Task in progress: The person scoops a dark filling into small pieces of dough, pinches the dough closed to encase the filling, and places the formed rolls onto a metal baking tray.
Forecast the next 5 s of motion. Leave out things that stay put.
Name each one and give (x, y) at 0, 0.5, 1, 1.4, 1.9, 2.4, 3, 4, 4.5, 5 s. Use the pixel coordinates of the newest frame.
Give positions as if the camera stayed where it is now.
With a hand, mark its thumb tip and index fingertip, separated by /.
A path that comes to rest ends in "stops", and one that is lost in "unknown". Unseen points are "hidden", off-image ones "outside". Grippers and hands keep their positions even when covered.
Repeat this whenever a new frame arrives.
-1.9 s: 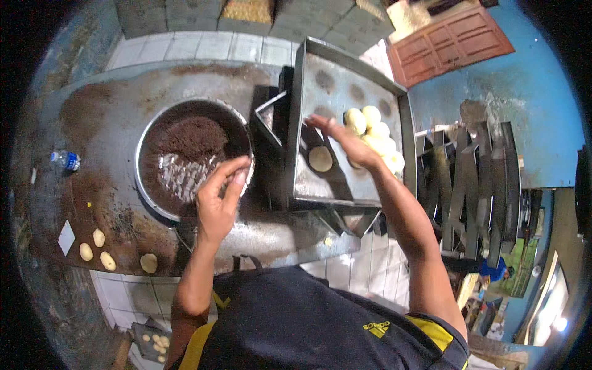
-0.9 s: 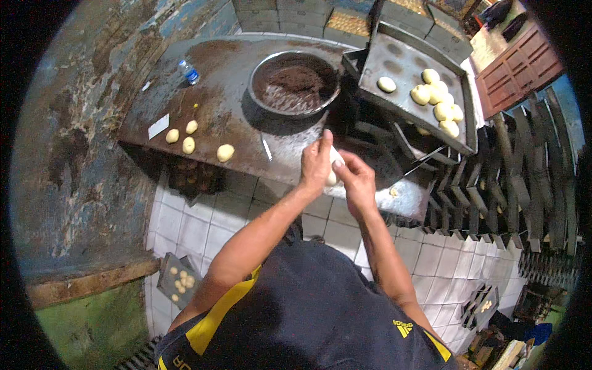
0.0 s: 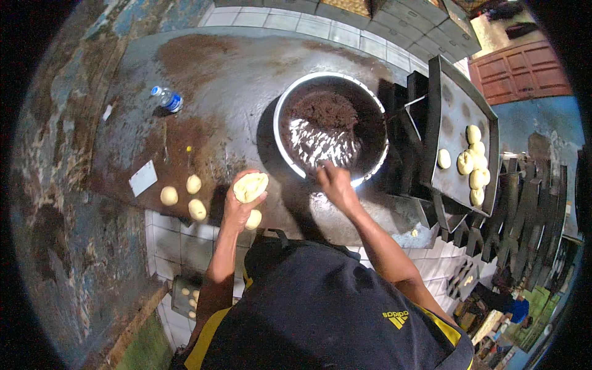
metal spoon: (316, 166) (304, 154) (299, 161) (322, 202) stops
pale dough piece: (250, 187) (250, 152) (293, 147) (295, 195) (365, 248) (394, 280) (448, 241) (458, 203) (457, 162) (452, 129)
pale dough piece: (474, 133) (474, 133) (474, 133) (474, 133) (474, 133) (474, 133) (474, 133) (474, 133) (474, 133) (474, 146)
left hand: (268, 195)/(257, 173) (264, 158)/(256, 138) (299, 149)/(287, 132) (304, 209)/(299, 181) (371, 253)/(373, 240) (404, 269)/(410, 255) (452, 220)/(464, 221) (444, 211)/(442, 176) (361, 150)/(352, 124) (393, 153)/(391, 128)
right hand: (319, 171)/(319, 165) (312, 153)/(309, 154) (308, 186)/(299, 162) (316, 196)/(324, 181) (368, 257)/(380, 245) (402, 283)/(419, 276) (438, 253)/(444, 253) (468, 188)/(457, 187) (435, 120)/(440, 109) (473, 146)/(475, 137)

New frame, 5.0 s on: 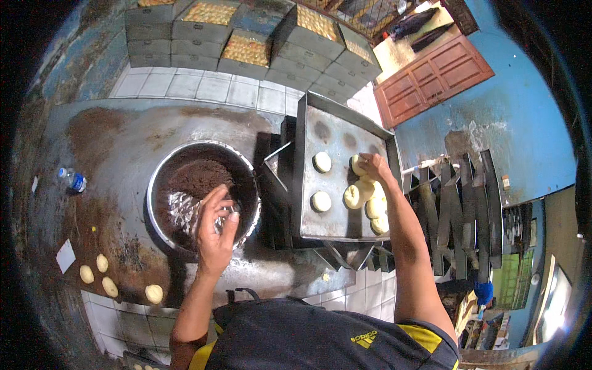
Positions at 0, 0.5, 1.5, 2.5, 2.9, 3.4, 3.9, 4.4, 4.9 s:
metal spoon: (208, 270) (208, 270) (195, 253) (167, 221) (185, 261) (190, 270) stops
pale dough piece: (359, 165) (335, 282) (157, 300) (148, 215) (154, 256) (225, 295) (270, 326) (288, 318) (331, 288)
left hand: (233, 214)/(225, 190) (317, 255)/(323, 254) (175, 304)/(153, 283) (157, 218)/(143, 202) (167, 267)/(155, 243) (237, 289)/(236, 274) (275, 323)/(273, 316) (282, 304)/(294, 296) (327, 273)/(330, 260)
right hand: (360, 165)/(360, 155) (335, 271)/(346, 262) (198, 265)/(201, 261) (176, 241)/(165, 225) (182, 266)/(181, 248) (238, 294)/(243, 280) (282, 329)/(280, 324) (313, 300)/(322, 286) (330, 279)/(318, 273)

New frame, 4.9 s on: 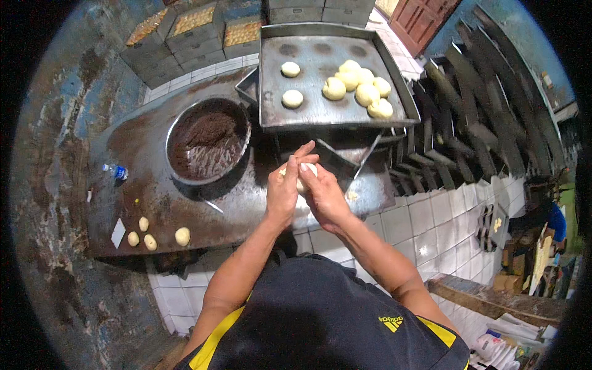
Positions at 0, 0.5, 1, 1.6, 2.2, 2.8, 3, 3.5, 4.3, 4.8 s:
metal spoon: (213, 205) (213, 205) (213, 205) (213, 205) (213, 205) (208, 204) (185, 180) (200, 160) (164, 190) (218, 213)
pale dough piece: (303, 176) (286, 50) stops
pale dough piece: (381, 87) (381, 87) (381, 87) (375, 129) (285, 222) (171, 232) (161, 214) (162, 182) (173, 189) (190, 204)
left hand: (293, 157)/(311, 151) (218, 131)/(216, 118) (211, 127)/(211, 111) (346, 137)/(347, 126) (257, 218)/(257, 208) (184, 237)/(172, 219) (172, 217)/(164, 203) (171, 184)/(164, 173) (179, 193)/(172, 182) (199, 213)/(186, 191)
right hand: (303, 165)/(294, 165) (285, 56)/(288, 47) (358, 39)/(358, 48) (376, 134)/(385, 118) (289, 214)/(289, 201) (216, 208)/(216, 206) (195, 187)/(199, 186) (207, 162)/(206, 162) (179, 189)/(178, 193) (192, 196)/(194, 179)

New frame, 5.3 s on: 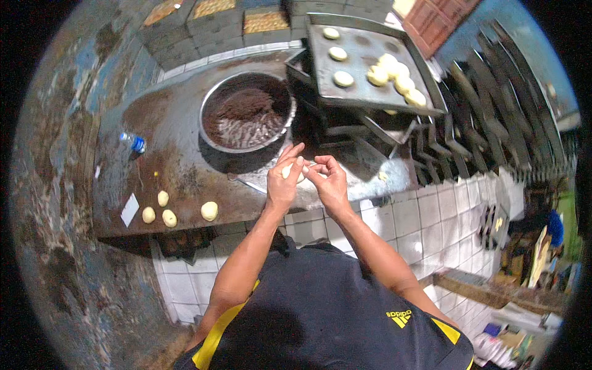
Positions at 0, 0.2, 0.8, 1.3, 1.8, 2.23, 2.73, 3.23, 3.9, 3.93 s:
pale dough piece: (292, 172) (327, 182) (338, 179) (353, 109) (359, 63) (361, 37) stops
pale dough piece: (401, 70) (401, 70) (401, 70) (401, 70) (401, 70) (401, 70) (427, 59) (397, 158) (227, 216) (221, 213)
left hand: (303, 161)/(302, 154) (341, 192)/(334, 159) (368, 182)/(371, 164) (364, 81)/(362, 74) (273, 92)/(271, 81) (291, 68)/(292, 52) (359, 88)/(361, 80) (388, 143)/(389, 158) (237, 213)/(218, 201) (233, 211)/(212, 198)
right hand: (304, 174)/(316, 155) (340, 183)/(345, 164) (380, 182)/(378, 157) (366, 83)/(353, 92) (354, 47)/(356, 38) (363, 21)/(358, 26) (427, 64)/(425, 62) (395, 165)/(393, 158) (253, 183)/(256, 180) (253, 185)/(255, 182)

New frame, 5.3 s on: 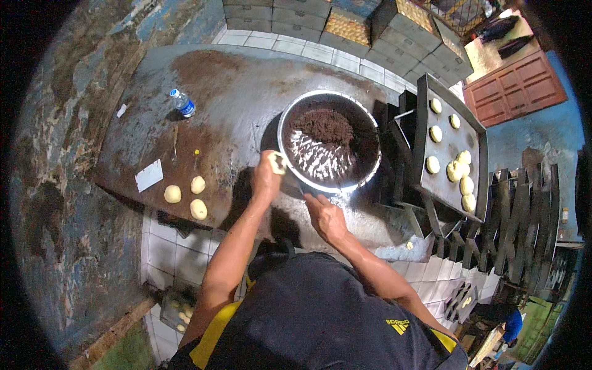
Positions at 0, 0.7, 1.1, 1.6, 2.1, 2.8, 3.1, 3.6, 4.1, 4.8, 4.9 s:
metal spoon: (302, 190) (310, 210) (310, 210) (310, 210) (310, 210) (310, 210) (310, 210) (310, 210) (310, 210) (328, 153) (322, 160)
pale dough piece: (277, 163) (369, 251) (393, 280) (451, 233) (467, 137) (473, 140) stops
pale dough piece: (464, 157) (464, 157) (464, 157) (464, 157) (464, 157) (474, 158) (488, 210) (417, 259) (308, 251) (273, 157) (269, 155)
left hand: (281, 166)/(273, 152) (379, 251)/(377, 239) (398, 277)/(406, 256) (456, 217)/(452, 218) (419, 161)/(417, 142) (456, 185)/(463, 172) (481, 204)/(479, 197) (421, 243)/(413, 251) (316, 251)/(312, 243) (288, 168)/(276, 145) (284, 165)/(273, 143)
right hand: (311, 207)/(308, 196) (376, 255)/(386, 242) (400, 280)/(402, 273) (454, 223)/(440, 218) (463, 135)/(467, 133) (476, 159)/(476, 156) (487, 216)/(494, 210) (414, 265)/(415, 255) (321, 235)/(320, 227) (331, 164)/(330, 160) (325, 166)/(324, 164)

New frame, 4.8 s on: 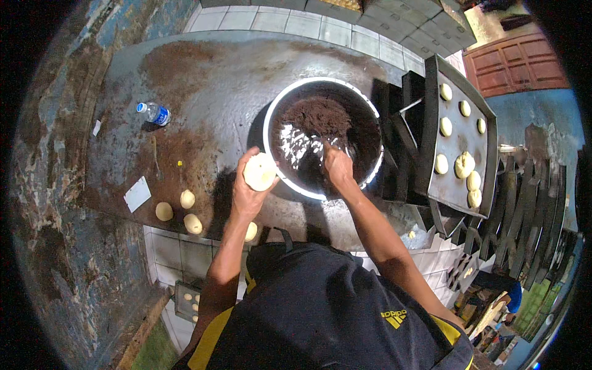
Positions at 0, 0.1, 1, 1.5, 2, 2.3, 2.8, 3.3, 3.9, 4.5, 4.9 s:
metal spoon: (323, 143) (316, 150) (317, 221) stops
pale dough piece: (260, 172) (255, 170) (317, 211) (381, 272) (408, 289) (419, 270) (491, 180) (487, 169) (481, 157) stops
pale dough piece: (475, 198) (475, 198) (475, 198) (475, 198) (475, 198) (475, 198) (475, 198) (475, 198) (483, 226) (417, 271) (313, 257)
left hand: (278, 180)/(262, 155) (273, 175)/(258, 152) (324, 227)/(321, 198) (395, 275)/(396, 259) (415, 288)/(420, 268) (433, 274)/(434, 252) (476, 211)/(482, 188) (458, 219)/(466, 203) (477, 229)/(477, 215) (423, 258)/(415, 254) (321, 259)/(318, 247)
right hand: (327, 157)/(325, 151) (320, 158)/(319, 155) (338, 218)/(347, 199) (390, 277)/(398, 264) (425, 293)/(429, 282) (438, 285)/(449, 271) (487, 178)/(484, 175) (474, 145)/(473, 135) (483, 229)/(489, 221) (424, 274)/(424, 261) (328, 254)/(328, 247)

